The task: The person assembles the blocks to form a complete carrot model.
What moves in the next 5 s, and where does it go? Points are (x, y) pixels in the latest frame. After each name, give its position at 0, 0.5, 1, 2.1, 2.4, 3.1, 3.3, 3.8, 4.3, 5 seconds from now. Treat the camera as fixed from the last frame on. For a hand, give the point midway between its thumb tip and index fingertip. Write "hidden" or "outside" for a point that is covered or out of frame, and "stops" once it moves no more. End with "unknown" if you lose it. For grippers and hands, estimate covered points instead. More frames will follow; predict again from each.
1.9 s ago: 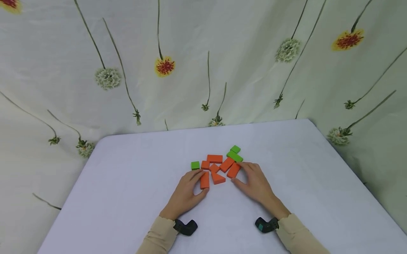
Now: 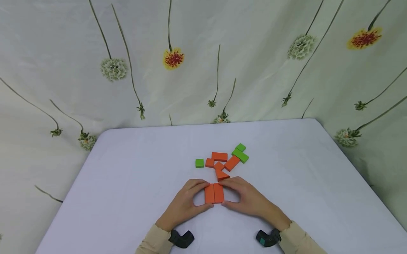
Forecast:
orange rectangular block: (232, 163) (232, 163) (232, 163) (234, 166) (235, 168) (236, 176) (235, 180) (231, 189) stops
right hand: (212, 193) (211, 191) (212, 189) (226, 171) (226, 171) (224, 175) (222, 181) (220, 189) stops

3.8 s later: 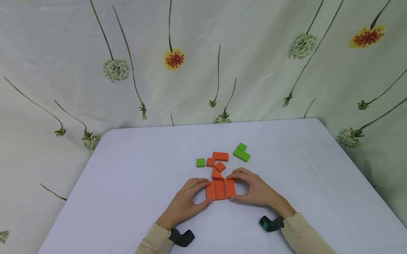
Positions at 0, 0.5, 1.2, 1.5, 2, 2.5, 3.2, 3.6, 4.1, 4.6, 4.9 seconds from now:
orange square block: (220, 167) (220, 167) (220, 167) (220, 167) (220, 167) (220, 167) (227, 168) (226, 177) (221, 190) (218, 200) (216, 202)
right hand: (220, 188) (219, 191) (218, 188) (222, 175) (214, 166) (212, 168) (219, 169) (217, 178) (211, 193) (207, 201) (206, 203)

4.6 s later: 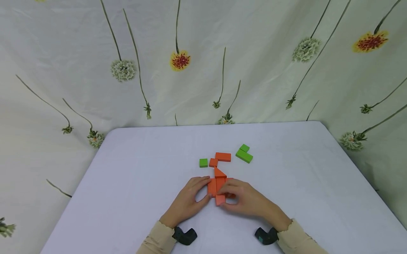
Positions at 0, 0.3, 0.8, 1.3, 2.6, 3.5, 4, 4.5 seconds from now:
orange square block: (214, 162) (214, 162) (214, 162) (214, 162) (216, 164) (232, 172) (231, 191) (230, 200)
right hand: (211, 200) (209, 202) (209, 202) (211, 184) (210, 166) (224, 173) (224, 191) (222, 199)

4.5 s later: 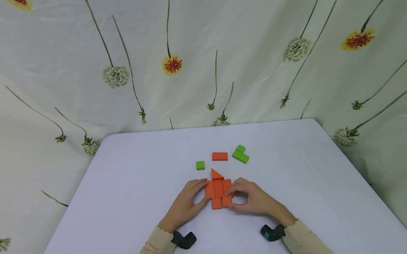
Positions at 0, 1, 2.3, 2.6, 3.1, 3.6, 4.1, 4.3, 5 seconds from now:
orange rectangular block: (220, 156) (220, 156) (220, 156) (220, 156) (220, 156) (218, 158) (222, 159) (225, 161) (228, 171)
right hand: (219, 201) (219, 204) (222, 174) (221, 164) (217, 158) (216, 159) (220, 160) (222, 161) (226, 173)

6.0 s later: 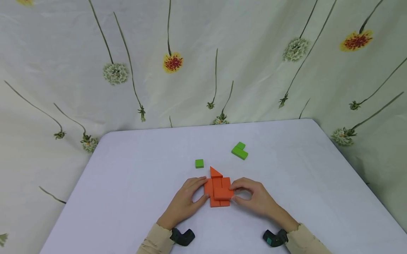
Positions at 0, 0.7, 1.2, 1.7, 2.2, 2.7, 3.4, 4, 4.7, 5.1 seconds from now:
orange rectangular block: (224, 194) (221, 210) stops
right hand: (222, 194) (219, 210) (219, 213) (220, 214) (220, 214) (218, 203) (214, 174) (209, 173) (212, 171) (214, 177)

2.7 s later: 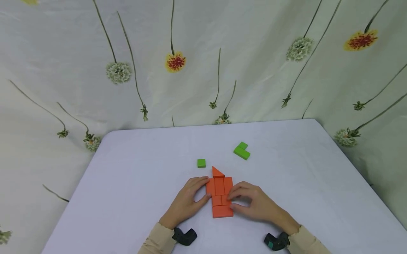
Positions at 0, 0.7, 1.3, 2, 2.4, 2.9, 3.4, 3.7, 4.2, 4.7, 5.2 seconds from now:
orange triangular block: (217, 172) (217, 172) (217, 171) (219, 170) (221, 176) (221, 188) (221, 205) (220, 217) (222, 221) stops
right hand: (221, 203) (216, 174) (211, 173) (214, 170) (217, 177) (218, 189) (217, 204) (216, 215) (218, 221) stops

